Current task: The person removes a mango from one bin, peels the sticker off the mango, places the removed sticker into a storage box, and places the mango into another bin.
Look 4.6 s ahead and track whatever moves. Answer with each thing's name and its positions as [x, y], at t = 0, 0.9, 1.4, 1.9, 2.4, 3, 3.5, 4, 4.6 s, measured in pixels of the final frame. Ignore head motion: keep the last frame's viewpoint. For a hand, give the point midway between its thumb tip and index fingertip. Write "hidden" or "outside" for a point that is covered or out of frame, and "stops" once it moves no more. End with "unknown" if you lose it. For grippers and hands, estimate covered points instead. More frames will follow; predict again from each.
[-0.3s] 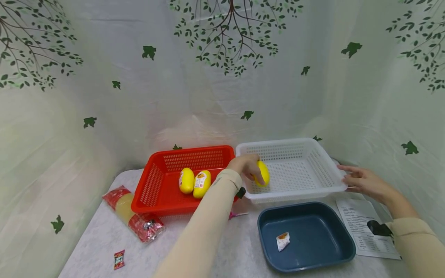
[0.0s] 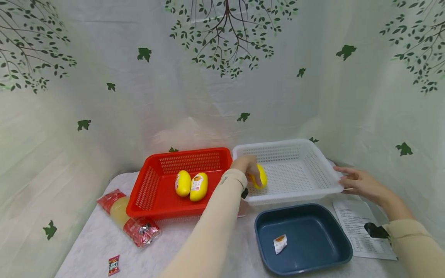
left hand: [253, 175] [254, 181] [254, 176] [256, 168] [242, 163] [203, 163] [163, 167] [131, 181] [125, 196]
right hand: [328, 175] [329, 175] [328, 175] [328, 175] [326, 170] [302, 159] [266, 158] [230, 162] [198, 168]

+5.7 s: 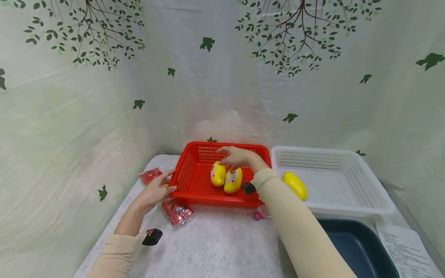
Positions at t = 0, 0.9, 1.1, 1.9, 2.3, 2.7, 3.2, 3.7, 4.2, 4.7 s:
yellow mango: [218, 175] [217, 177] [214, 178] [213, 177] [214, 174] [217, 169] [221, 167] [230, 177] [239, 203] [239, 223]
white and orange fruit sticker: [213, 172] [213, 174] [210, 175] [209, 173] [210, 170] [213, 166] [216, 165] [225, 174] [235, 199] [235, 220]
right hand: [211, 158] [206, 164] [205, 168] [203, 169] [204, 167] [207, 162] [211, 161] [220, 170] [230, 194] [231, 213]

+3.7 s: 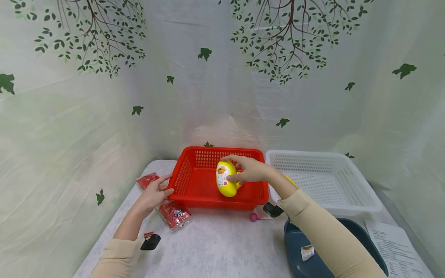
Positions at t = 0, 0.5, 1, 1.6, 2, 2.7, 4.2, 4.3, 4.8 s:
yellow mango: [227, 178] [236, 203] [236, 222] [236, 246] [236, 253] [234, 256] [234, 252] stops
white and orange fruit sticker: [222, 175] [232, 199] [233, 219] [232, 242] [232, 249] [231, 251] [232, 247] stops
left hand: [166, 182] [167, 183] [167, 182] [167, 182] [167, 183] [167, 182] [194, 226] [200, 232] [222, 242]
right hand: [217, 171] [227, 194] [228, 212] [226, 234] [227, 241] [228, 244] [235, 237] [235, 237] [233, 242]

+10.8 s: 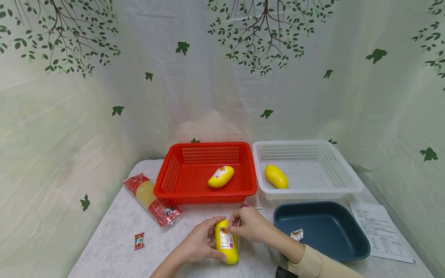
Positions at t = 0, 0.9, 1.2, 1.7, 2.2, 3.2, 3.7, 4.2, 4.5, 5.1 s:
white and orange fruit sticker: [227, 239] [226, 240] [226, 240] [225, 240] [225, 240] [256, 201] [283, 206] [307, 218] [312, 224] [313, 227]
right hand: [223, 231] [222, 232] [222, 232] [222, 232] [222, 233] [254, 199] [279, 204] [303, 217] [307, 221] [308, 225]

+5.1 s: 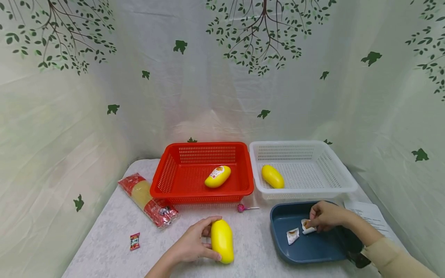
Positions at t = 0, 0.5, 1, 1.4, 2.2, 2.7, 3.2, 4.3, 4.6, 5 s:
yellow mango: [222, 241] [222, 241] [222, 242] [222, 242] [223, 241] [224, 241] [226, 239] [246, 178] [261, 168] [275, 164]
left hand: [216, 236] [216, 236] [216, 236] [216, 236] [218, 235] [221, 232] [222, 232] [241, 173] [256, 163] [269, 158]
right hand: [304, 224] [305, 226] [305, 225] [305, 226] [307, 191] [324, 175] [339, 168] stops

